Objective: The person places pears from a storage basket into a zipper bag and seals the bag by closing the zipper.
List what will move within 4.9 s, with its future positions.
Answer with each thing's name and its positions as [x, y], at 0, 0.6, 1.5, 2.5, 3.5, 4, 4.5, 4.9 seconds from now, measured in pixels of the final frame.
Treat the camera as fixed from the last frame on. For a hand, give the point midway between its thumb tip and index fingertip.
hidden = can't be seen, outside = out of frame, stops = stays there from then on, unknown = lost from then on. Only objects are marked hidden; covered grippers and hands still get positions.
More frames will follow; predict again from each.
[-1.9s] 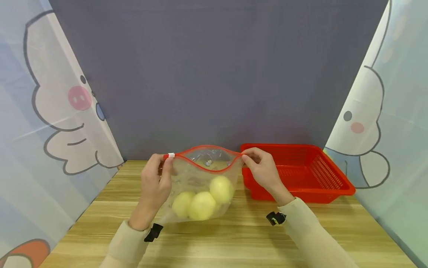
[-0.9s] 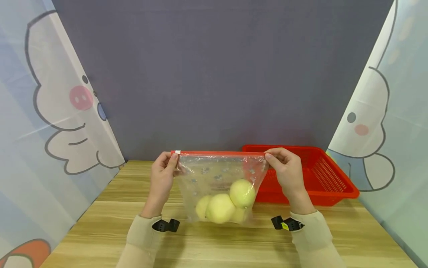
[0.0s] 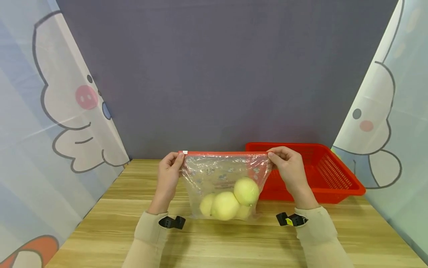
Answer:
clear zipper bag of pears: [225, 185] [225, 187] [226, 191] stops
left hand: [182, 158] [182, 159] [184, 161] [188, 161] [190, 161] [192, 162] [190, 161] [188, 160]
right hand: [269, 154] [267, 155] [257, 151] [192, 157] [191, 159] [195, 159] [200, 160] [205, 160]

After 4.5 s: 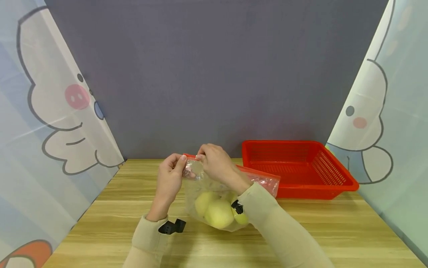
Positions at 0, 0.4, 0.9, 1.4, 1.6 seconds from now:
right hand: [195, 160] [201, 159] [197, 161] [201, 158] [204, 156]

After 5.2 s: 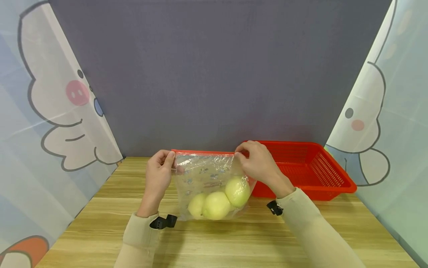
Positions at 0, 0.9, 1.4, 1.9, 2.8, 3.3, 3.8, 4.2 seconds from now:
clear zipper bag of pears: [215, 185] [215, 185] [215, 185] [215, 186] [216, 185] [214, 185] [213, 180] [211, 158]
left hand: [172, 157] [172, 157] [172, 157] [172, 157] [172, 158] [171, 156] [171, 148] [170, 133]
right hand: [235, 156] [244, 156] [248, 157] [252, 157] [258, 157] [254, 160] [251, 154] [243, 137]

